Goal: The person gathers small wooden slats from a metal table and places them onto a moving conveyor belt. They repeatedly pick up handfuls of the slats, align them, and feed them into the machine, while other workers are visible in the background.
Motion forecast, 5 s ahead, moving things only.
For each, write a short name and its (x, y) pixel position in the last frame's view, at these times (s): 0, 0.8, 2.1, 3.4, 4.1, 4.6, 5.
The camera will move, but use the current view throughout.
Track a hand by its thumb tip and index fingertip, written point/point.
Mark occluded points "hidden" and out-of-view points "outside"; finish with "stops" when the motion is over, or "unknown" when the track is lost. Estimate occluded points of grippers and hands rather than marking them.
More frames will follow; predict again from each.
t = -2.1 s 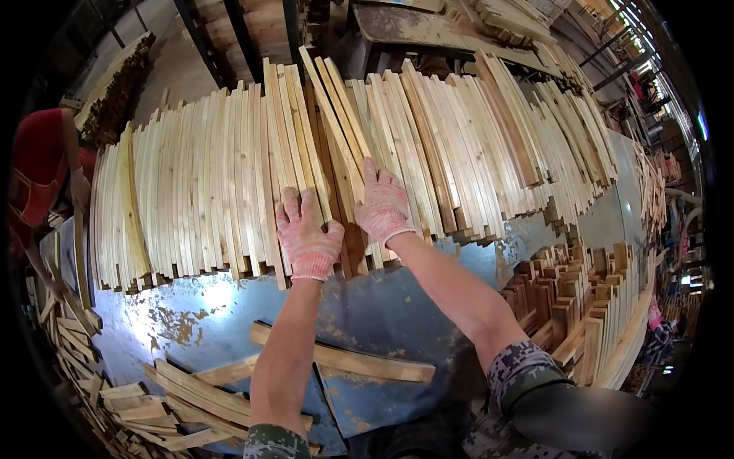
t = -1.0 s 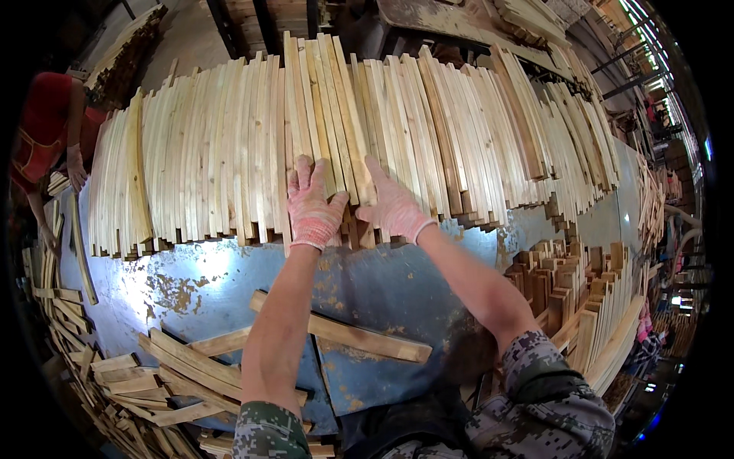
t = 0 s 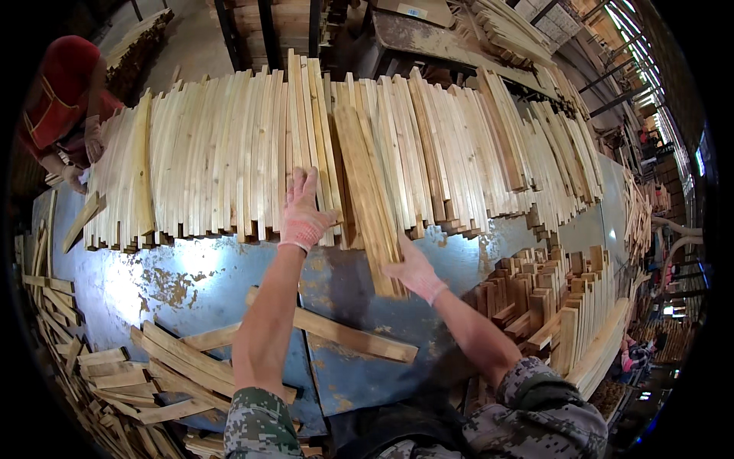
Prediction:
handful of wooden slats: (369, 201) (427, 285) (242, 453) outside outside hidden hidden
handful of yellowish wooden slats: (310, 132) (313, 139) (313, 139) (313, 139) (322, 135) (323, 137) (347, 260)
left hand: (334, 214)/(307, 170) (407, 293)/(418, 290) (291, 428)/(278, 427) outside (304, 350)/(294, 347) (302, 347)/(291, 344) (329, 328)/(328, 312)
right hand: (386, 267)/(394, 240) (414, 329)/(426, 300) (368, 279)/(366, 260) (362, 417)/(354, 393) (313, 212)/(352, 171) (310, 203)/(347, 167) (368, 360)/(387, 310)

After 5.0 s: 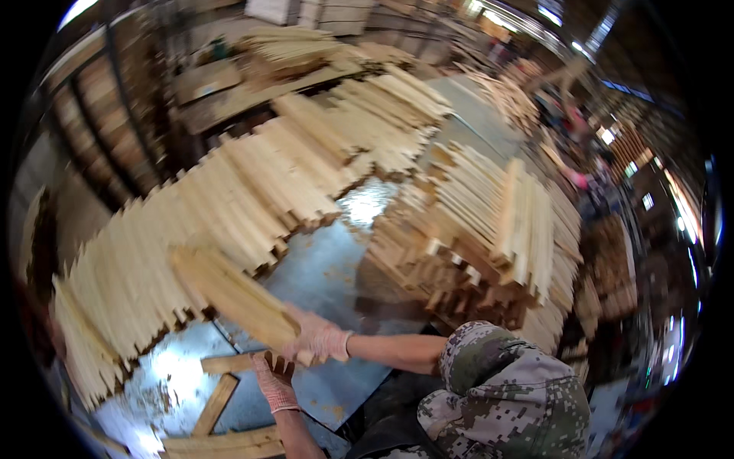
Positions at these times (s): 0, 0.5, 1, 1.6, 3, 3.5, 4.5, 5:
handful of yellowish wooden slats: (239, 298) (371, 184) (457, 183) (458, 186) hidden hidden hidden hidden
wide batch of pale wooden slats: (212, 218) (212, 218) (212, 218) (212, 218) (212, 218) (216, 239) (235, 264) (318, 345)
single flat wooden slat: (247, 363) (247, 363) (247, 363) (247, 363) (235, 439) (221, 451) stops
left hand: (263, 354)/(263, 347) (416, 243)/(411, 224) (482, 216)/(460, 189) (492, 217)/(466, 192) (224, 448)/(207, 432) (206, 313)/(185, 328) (246, 346)/(208, 345) (359, 429)/(322, 437)
right hand: (289, 354)/(286, 313) (417, 304)/(452, 248) (483, 245)/(494, 219) (473, 265)/(487, 234) (292, 245)/(301, 221) (288, 231)/(296, 214) (306, 253)/(319, 233) (403, 324)/(410, 309)

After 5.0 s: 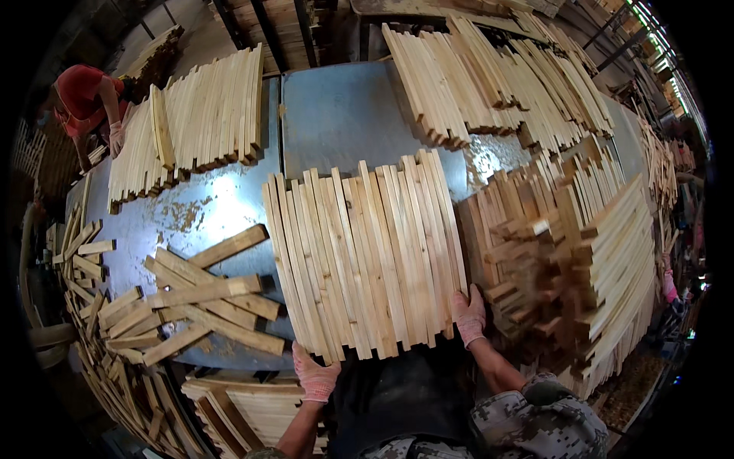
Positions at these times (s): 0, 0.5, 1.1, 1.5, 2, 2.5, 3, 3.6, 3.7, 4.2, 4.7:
wide batch of pale wooden slats: (367, 258) (374, 282) (376, 282) (377, 292) (353, 338) (293, 449) outside outside outside outside outside
left hand: (335, 358)/(297, 339) (297, 311)/(279, 299) (302, 299)/(286, 284) (313, 309)/(307, 290) (305, 378)/(286, 349) outside outside outside outside outside outside
right hand: (456, 292)/(472, 283) (453, 291)/(469, 266) (451, 294)/(456, 275) (454, 300)/(448, 286) (457, 313)/(448, 299) (371, 386)/(354, 363) outside outside outside outside outside

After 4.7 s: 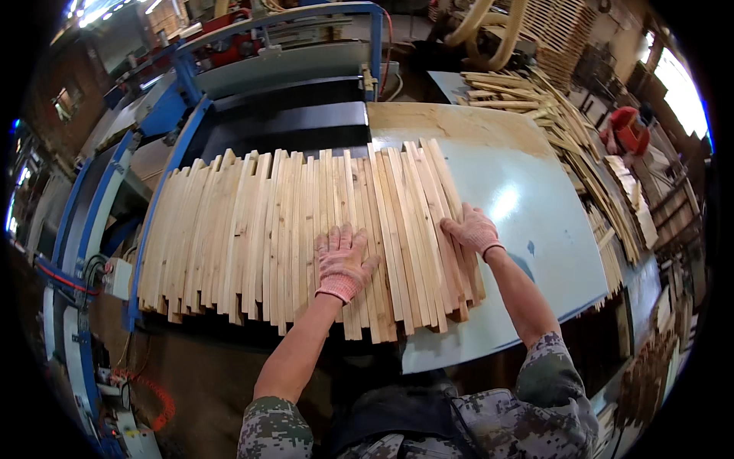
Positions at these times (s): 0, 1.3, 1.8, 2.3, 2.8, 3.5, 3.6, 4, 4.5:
wide batch of pale wooden slats: (378, 235) (289, 242) (282, 156) stops
narrow batch of pale wooden slats: hidden (452, 223) (454, 219) (451, 253) stops
left hand: (375, 257)/(358, 229) (255, 259)/(227, 235) (133, 274)/(106, 265) (189, 369)/(202, 364) (252, 412)/(253, 413) (268, 387)/(270, 387) (266, 395)/(267, 394) (258, 395)/(259, 395) (284, 378)/(306, 378)
right hand: (443, 225)/(464, 211) (416, 233)/(428, 196) (405, 245)/(420, 213) (394, 278)/(408, 250) (430, 315)/(451, 286) (431, 312)/(450, 287) (430, 312)/(450, 286) (431, 313)/(453, 287) (481, 340)/(512, 344)

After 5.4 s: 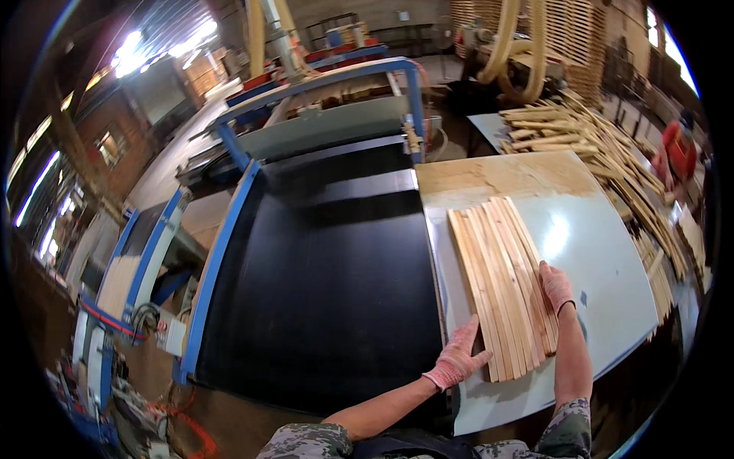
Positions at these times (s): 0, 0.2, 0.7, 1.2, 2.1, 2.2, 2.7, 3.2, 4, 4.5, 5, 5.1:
narrow batch of pale wooden slats: (502, 285) (489, 285) (334, 315) (221, 305) hidden hidden hidden hidden hidden hidden hidden hidden
left hand: (491, 353)/(476, 314) (484, 354)/(467, 319) (331, 368)/(314, 338) (245, 350)/(227, 331) (426, 448)/(434, 440) (449, 439)/(454, 434) (454, 422)/(449, 415) (570, 407)/(567, 406) (610, 447)/(601, 449) unknown
right hand: (543, 266)/(547, 270) (519, 268)/(532, 278) (373, 317)/(386, 315) (243, 324)/(255, 303) outside outside outside outside unknown

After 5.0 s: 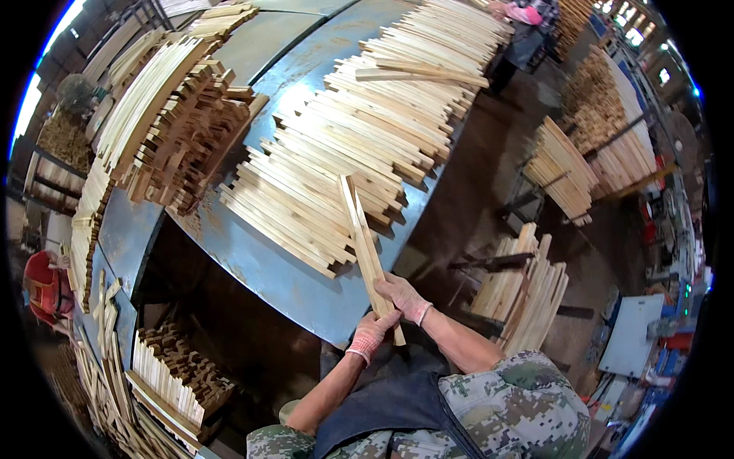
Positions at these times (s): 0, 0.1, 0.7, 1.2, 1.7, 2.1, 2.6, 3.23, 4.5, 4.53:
small bunch of wooden slats: (369, 255) (376, 268) (547, 299) (515, 297) (512, 289) (512, 289) hidden hidden hidden hidden
wide batch of uneven wooden slats: (310, 195) (310, 195) (310, 195) (310, 195) (310, 195) (310, 195) (310, 195) (311, 186) (306, 259) (300, 264)
left hand: (396, 310)/(393, 318) (400, 326)/(391, 330) (396, 328)/(395, 325) (383, 332)/(382, 332) (350, 341)/(352, 344) (315, 336)/(320, 335) (283, 293)/(271, 294) (257, 265)/(244, 263) (287, 327)/(280, 316) (285, 333)/(277, 320)
right hand: (375, 281)/(370, 278) (374, 287)/(371, 284) (519, 314)/(517, 310) (503, 308)/(507, 309) (516, 283)/(530, 275) (436, 248)/(447, 229) (431, 168)/(443, 160) (372, 152)/(371, 139) (391, 211)/(385, 209) (387, 211)/(380, 209)

